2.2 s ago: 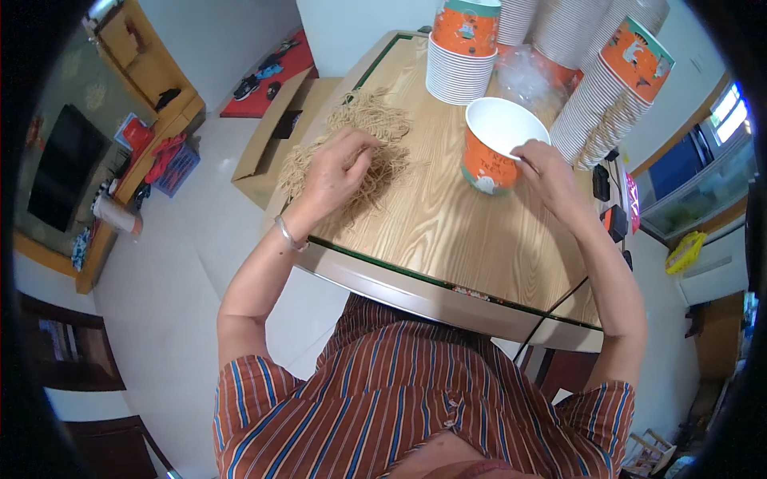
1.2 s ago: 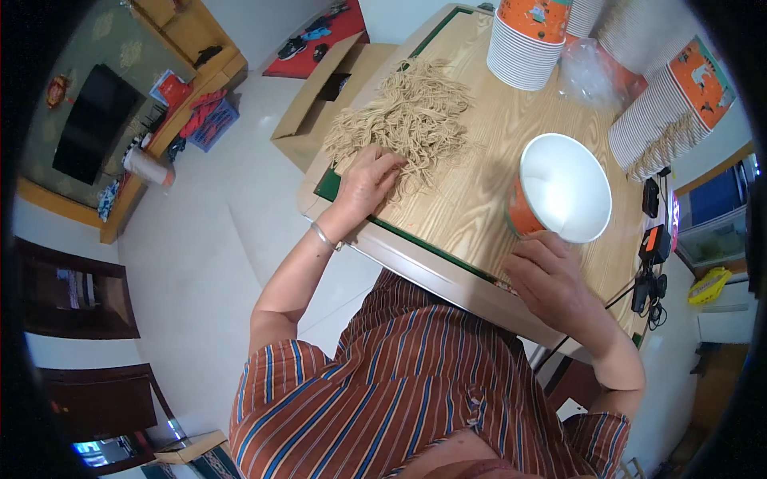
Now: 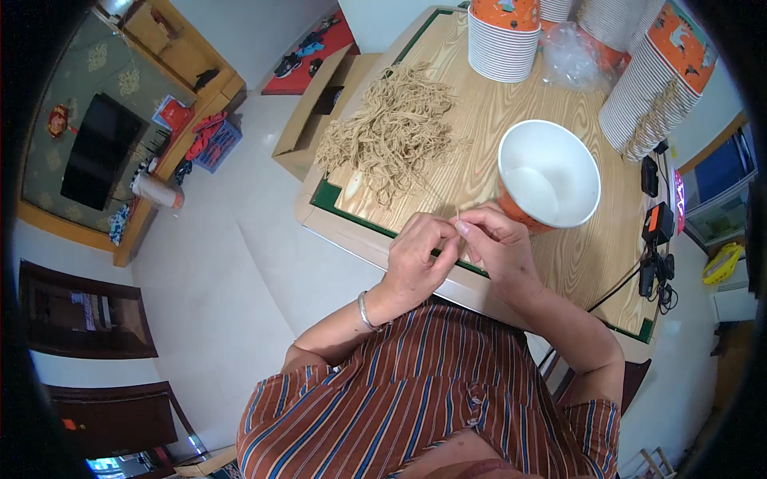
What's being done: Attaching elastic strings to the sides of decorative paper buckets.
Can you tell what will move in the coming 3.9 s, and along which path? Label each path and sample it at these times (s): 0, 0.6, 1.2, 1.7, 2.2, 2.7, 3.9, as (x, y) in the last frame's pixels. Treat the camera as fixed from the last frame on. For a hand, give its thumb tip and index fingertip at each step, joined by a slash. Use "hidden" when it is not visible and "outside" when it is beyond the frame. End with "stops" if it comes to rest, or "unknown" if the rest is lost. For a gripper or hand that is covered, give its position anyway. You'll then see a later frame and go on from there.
tan elastic string: (457, 220) (482, 220) (542, 246) (550, 244) (556, 253) (576, 241) (523, 154)
left hand: (453, 237)/(452, 234) (459, 208)/(464, 208) (539, 227)/(524, 256) (538, 252)/(558, 233) (537, 257)/(559, 246) (539, 224)/(555, 219) (502, 155)/(508, 149)
right hand: (462, 227)/(456, 225) (509, 223)/(502, 229) (546, 255)/(547, 259) (558, 258)/(558, 263) (560, 263)/(555, 269) (596, 265)/(598, 264) (539, 165)/(544, 166)

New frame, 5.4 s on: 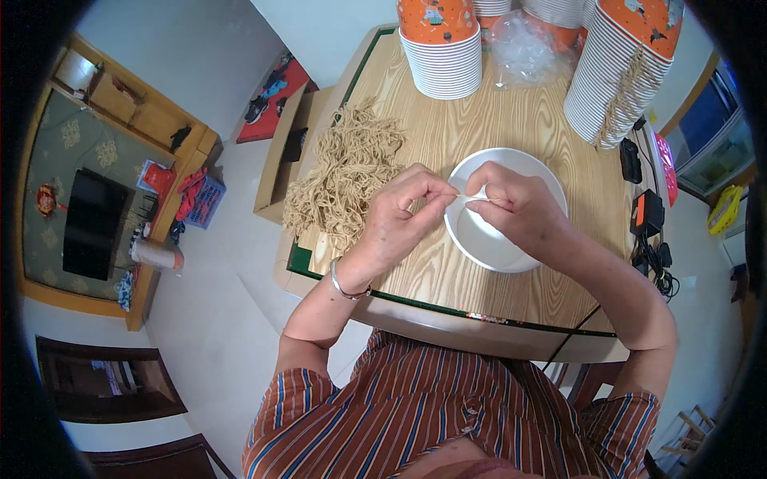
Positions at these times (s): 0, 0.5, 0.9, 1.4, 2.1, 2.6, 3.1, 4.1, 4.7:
right hand: (477, 206)/(484, 202) (472, 199)/(475, 204) (475, 200)/(477, 202) (475, 201)/(479, 200) (475, 209)/(476, 212) (470, 208)/(472, 211) stops

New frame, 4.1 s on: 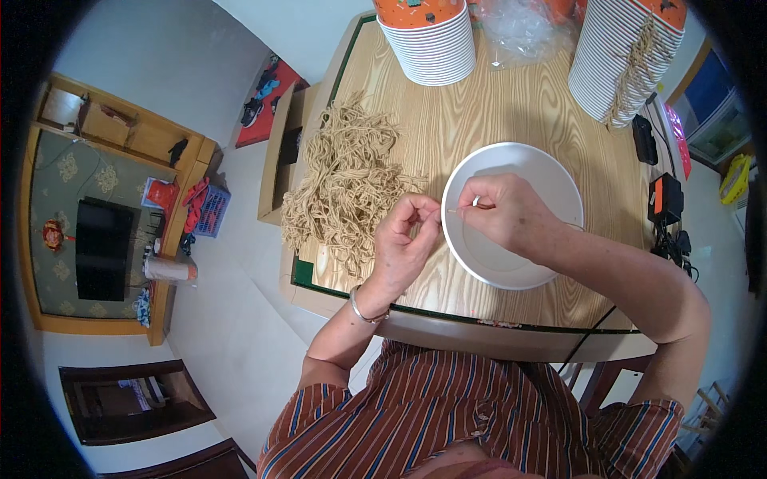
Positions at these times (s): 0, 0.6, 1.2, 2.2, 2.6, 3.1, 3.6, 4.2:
orange and white paper bucket: (512, 217) (512, 216) (512, 219) (510, 217) (514, 217) (518, 223) (522, 232) (529, 237)
tan elastic string: (454, 212) (452, 210) (451, 213) (470, 192) (498, 171) (500, 176) (497, 185) (501, 189)
left hand: (438, 215)/(437, 208) (439, 218)/(438, 212) (402, 203)/(405, 201) (472, 186)/(470, 178) (478, 179)/(482, 177) (471, 184)/(478, 174) (469, 247)/(472, 236) (468, 246)/(472, 238)
right hand: (467, 214)/(471, 217) (464, 215)/(469, 214) (469, 215)/(474, 213) (482, 225)/(474, 206) (481, 219)/(475, 202) (470, 222)/(474, 225) (480, 214)/(485, 225) (482, 219)/(486, 226)

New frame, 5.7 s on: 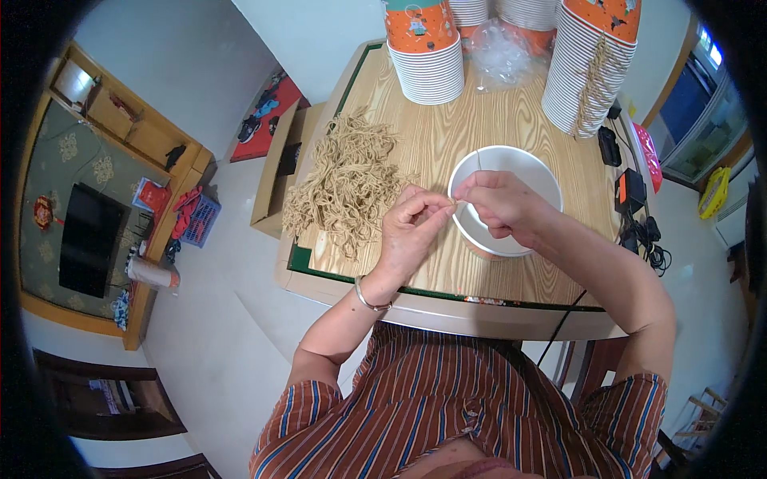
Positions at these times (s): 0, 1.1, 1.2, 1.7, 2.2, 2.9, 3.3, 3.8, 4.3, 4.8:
tan elastic string: (459, 201) (480, 194) (492, 190) (502, 162) (488, 152) (458, 203) (459, 201) (475, 201) (464, 202) (463, 212)
left hand: (450, 212)/(449, 205) (448, 206)/(446, 202) (447, 209)/(445, 204) (448, 213)/(447, 208) (446, 211)/(443, 207) (447, 209)/(446, 205) (450, 204)/(447, 201) (462, 207)/(463, 199) (459, 210)/(461, 204) (458, 228)/(459, 219)
right hand: (463, 194)/(459, 199) (497, 199)/(500, 193) (521, 190)/(525, 183) (549, 109)/(561, 115) (513, 101)/(509, 119) (472, 209)/(470, 204) (470, 209)/(471, 211) (470, 195)/(476, 206) (470, 209)/(469, 210) (471, 205)/(468, 209)

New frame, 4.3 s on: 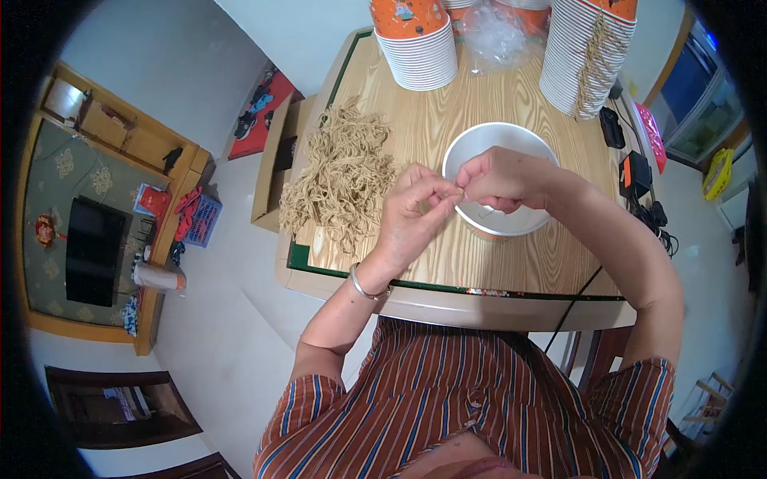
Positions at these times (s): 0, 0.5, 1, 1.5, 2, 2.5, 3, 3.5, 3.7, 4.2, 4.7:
left hand: (458, 201)/(459, 194) (457, 220)/(457, 211) (456, 218)/(458, 208) (449, 201)/(447, 193) (453, 200)/(448, 198) (449, 198)/(442, 193) (452, 197)/(445, 193) (455, 204)/(448, 201) (457, 199)/(450, 193) (451, 199)/(451, 190) (450, 194)/(447, 183)
right hand: (469, 199)/(467, 199) (470, 195)/(466, 199) (465, 203)/(465, 204) (465, 188)/(467, 188) (455, 191)/(461, 194) (458, 192)/(460, 193) (461, 196)/(464, 194) (469, 195)/(468, 196) stops

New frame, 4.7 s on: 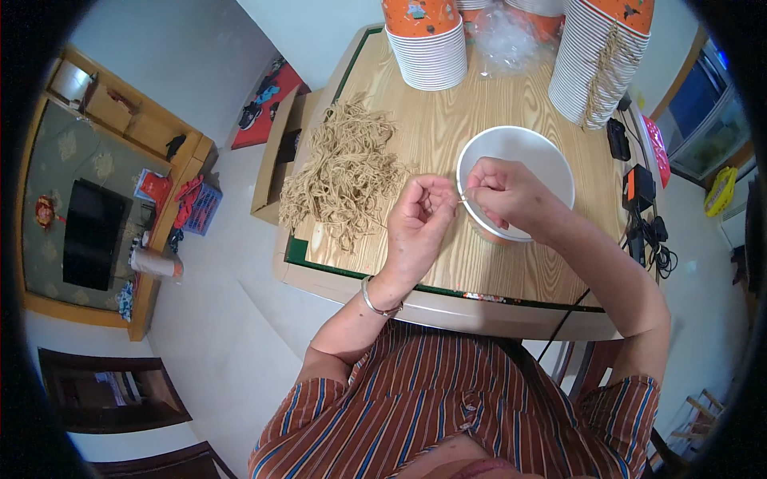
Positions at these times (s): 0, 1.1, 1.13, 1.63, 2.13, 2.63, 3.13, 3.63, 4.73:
left hand: (452, 198)/(450, 186) (455, 199)/(453, 190) (456, 199)/(454, 190) (455, 202)/(454, 197) (416, 190)/(418, 176) (446, 202)/(450, 200) (448, 212)/(451, 211) (457, 218)/(459, 214) (448, 200)/(448, 192)
right hand: (472, 196)/(471, 197) (485, 206)/(486, 202) (484, 206)/(485, 201) (469, 203)/(471, 202) (473, 204)/(474, 208) (470, 204)/(474, 210) (466, 202)/(472, 208) (471, 199)/(472, 201) (469, 207)/(470, 207)

